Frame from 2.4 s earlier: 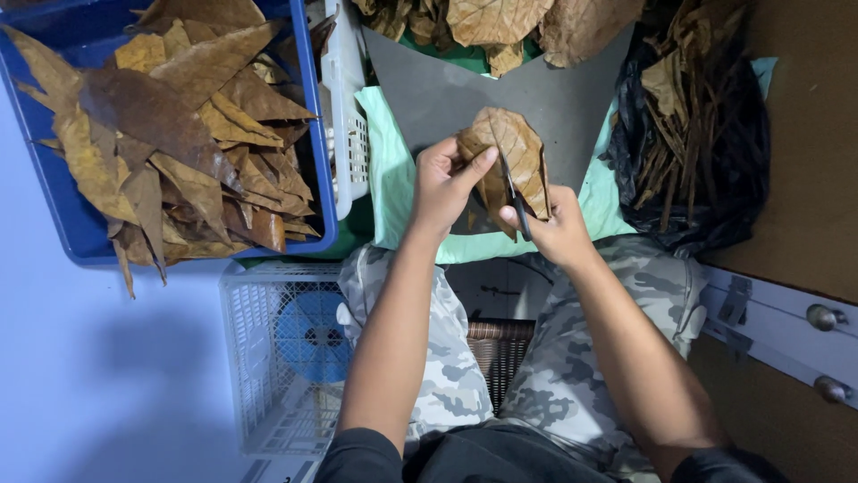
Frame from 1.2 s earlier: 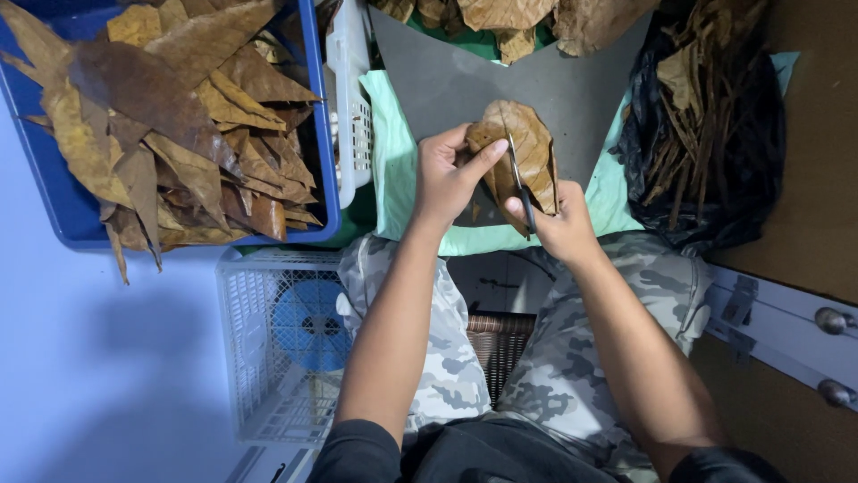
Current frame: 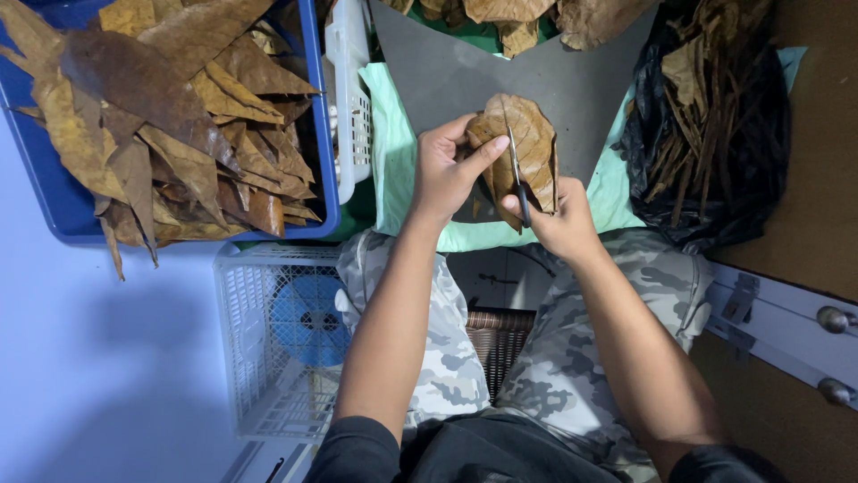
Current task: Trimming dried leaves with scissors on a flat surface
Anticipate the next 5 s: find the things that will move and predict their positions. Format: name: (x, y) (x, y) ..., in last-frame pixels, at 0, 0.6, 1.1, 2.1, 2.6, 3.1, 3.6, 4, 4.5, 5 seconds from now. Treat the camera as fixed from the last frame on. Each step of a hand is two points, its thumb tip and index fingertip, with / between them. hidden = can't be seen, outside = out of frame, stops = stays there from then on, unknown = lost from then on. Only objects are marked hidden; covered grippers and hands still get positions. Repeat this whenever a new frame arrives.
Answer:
dried brown leaf with stem: (508, 152) (511, 164) (512, 168) (506, 162) (505, 171) (506, 173) (507, 174) (504, 175) (500, 174) (497, 179)
left hand: (508, 140)/(503, 128) (517, 152)/(510, 122) (518, 154)/(512, 117) (509, 142)/(501, 120) (509, 145)/(502, 151) (511, 150)/(505, 154) (512, 149)/(509, 145) (514, 147)/(511, 141) (509, 136)/(505, 132) (517, 142)/(515, 135)
right hand: (496, 199)/(518, 217) (504, 190)/(528, 208) (504, 185)/(531, 208) (503, 195)/(528, 213) (504, 189)/(525, 201) (503, 188)/(516, 185) (502, 186)/(513, 167) (502, 194)/(521, 157) (496, 196)/(515, 166) (498, 183)/(505, 171)

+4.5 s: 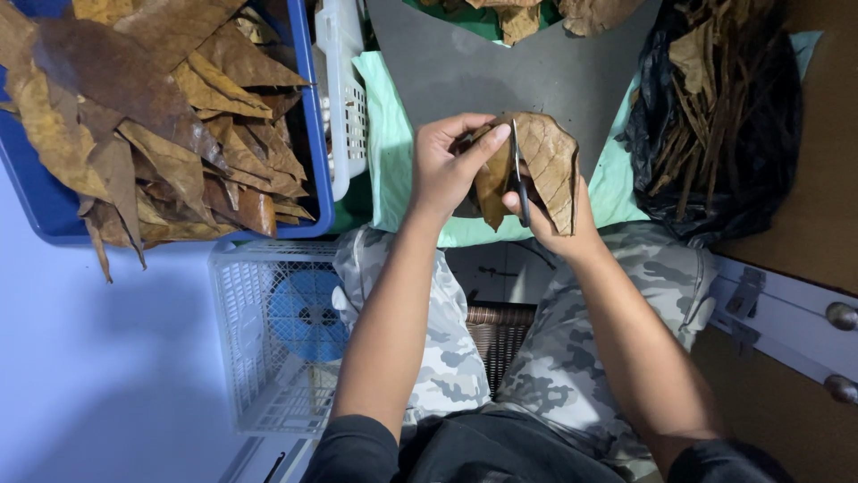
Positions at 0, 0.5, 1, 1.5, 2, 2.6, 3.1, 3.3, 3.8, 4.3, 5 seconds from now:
black-handled scissors: (520, 181) (525, 178) (528, 177) (524, 174) (518, 166) (524, 120) (516, 127) stops
dried brown leaf with stem: (500, 168) (497, 174) (499, 175) (498, 175) (489, 182) (481, 167) (484, 175) (489, 179) hidden hidden (476, 175)
tan dried leaf half: hidden hidden hidden hidden (559, 167) (567, 141) (573, 120) (567, 123) (68, 27) (175, 30) (175, 30)
left hand: (509, 129)/(505, 124) (517, 135)/(516, 127) (517, 137)/(516, 129) (517, 135)/(516, 129) (512, 131)/(509, 123) (484, 113)/(481, 111) (483, 120)/(482, 111) (488, 122)/(486, 114) (471, 130)/(458, 142) (466, 118)/(469, 132) (466, 133)/(462, 101)
right hand: (496, 191)/(515, 159) (498, 179)/(505, 166) (506, 176)/(506, 180) (498, 171)/(500, 148) (507, 171)/(496, 149) (532, 144)/(546, 114) (580, 150)/(596, 93) (597, 137)/(585, 112) outside (302, 51)/(213, 4) (480, 168)/(477, 142)

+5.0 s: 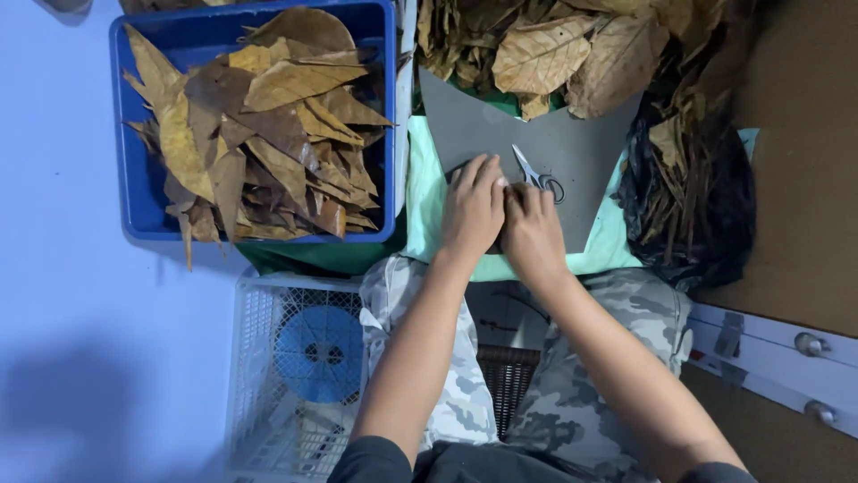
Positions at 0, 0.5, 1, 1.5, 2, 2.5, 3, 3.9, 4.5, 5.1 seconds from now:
black-handled scissors: (535, 177) (535, 177) (545, 188) (562, 188) (565, 209) (544, 249) (542, 254) (537, 251) stops
dried brown leaf with stem: (501, 215) (518, 181) (525, 194) (524, 193) (518, 174) (538, 170) (531, 169) stops
left hand: (497, 179)/(494, 156) (516, 214)/(509, 192) (525, 215)/(520, 190) (541, 258)/(530, 260) (520, 238)/(519, 230) (520, 231)/(517, 226) stops
right hand: (504, 210)/(503, 190) (527, 191)/(530, 186) (548, 203)/(550, 175) (553, 210)/(573, 189) (556, 232)/(566, 212) (541, 259)/(534, 245) (532, 261)/(526, 259) (527, 251)/(520, 269) stops

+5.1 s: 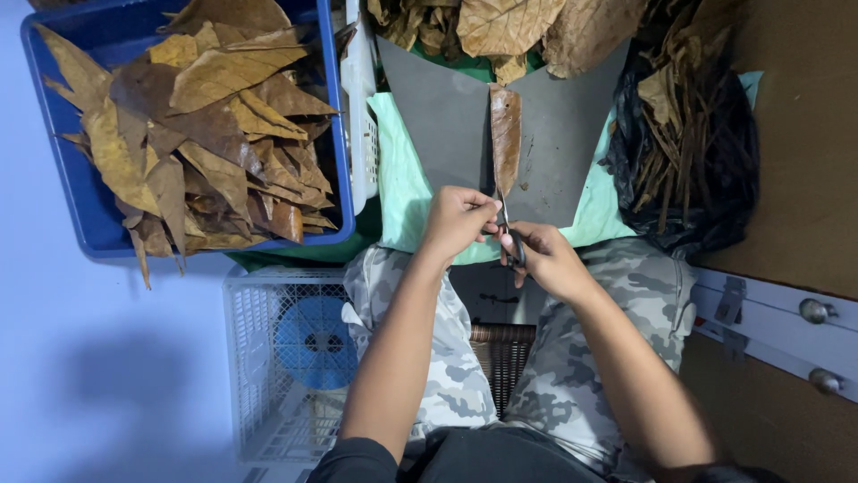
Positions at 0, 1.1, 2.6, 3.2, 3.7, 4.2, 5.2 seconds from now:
black-handled scissors: (509, 233) (511, 227) (511, 224) (511, 225) (507, 229) (510, 221) (512, 216)
right hand: (500, 234)/(496, 249) (506, 228)/(502, 249) (504, 227)/(497, 242) (503, 230)/(497, 238) (498, 237)/(489, 236) (505, 223)/(499, 241) (506, 215)/(499, 233)

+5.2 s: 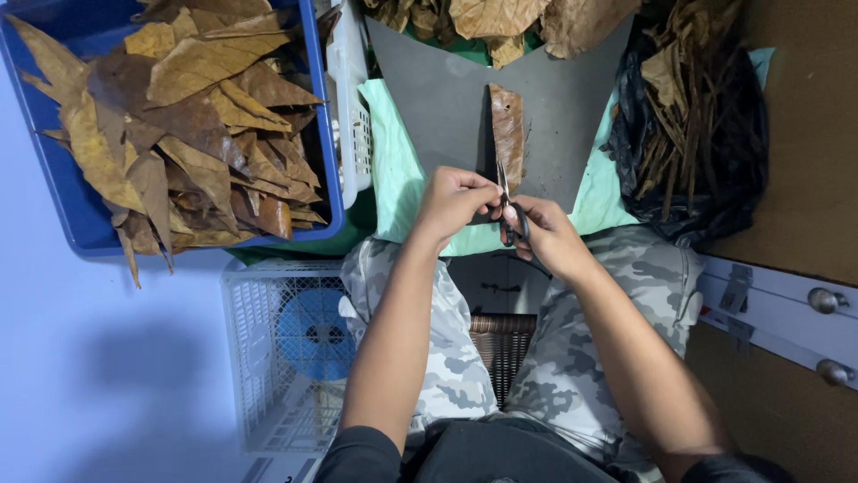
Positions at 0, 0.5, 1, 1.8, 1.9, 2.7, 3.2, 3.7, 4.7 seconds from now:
left hand: (502, 194)/(503, 192) (499, 195)/(502, 193) (506, 192)/(501, 195) (499, 187)/(502, 183) (502, 190)/(504, 185) (499, 192)/(502, 186) (498, 190)/(500, 184) (497, 191)/(499, 185) (497, 181)/(497, 175)
right hand: (504, 205)/(496, 223) (503, 208)/(494, 222) (503, 209)/(495, 224) (502, 205)/(501, 226) (505, 201)/(502, 224) (501, 203)/(501, 221) (501, 206)/(494, 218) (501, 210)/(494, 214) (492, 218)/(490, 218)

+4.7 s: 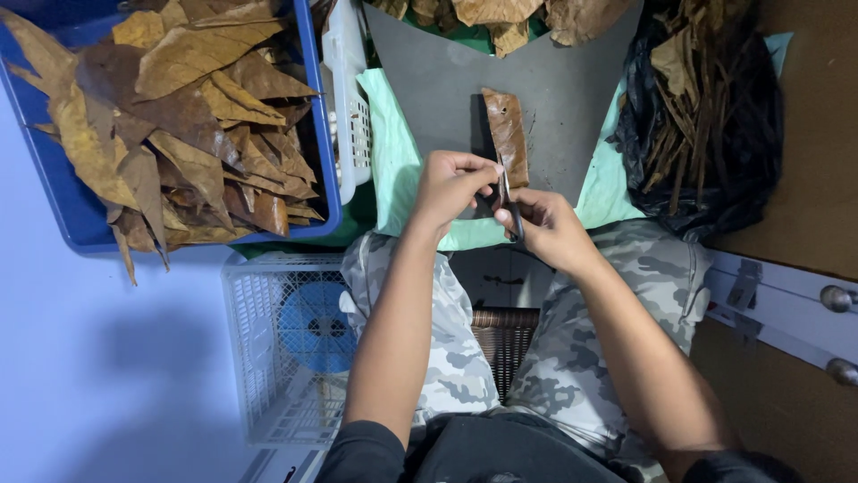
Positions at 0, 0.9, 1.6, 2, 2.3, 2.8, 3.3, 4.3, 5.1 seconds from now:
right hand: (494, 212)/(492, 212) (503, 201)/(493, 202) (505, 200)/(499, 196) (499, 203)/(498, 202) (499, 206)/(496, 201) (499, 204)/(496, 204) (501, 204)/(500, 205) (493, 209)/(490, 190) (492, 207)/(485, 186)

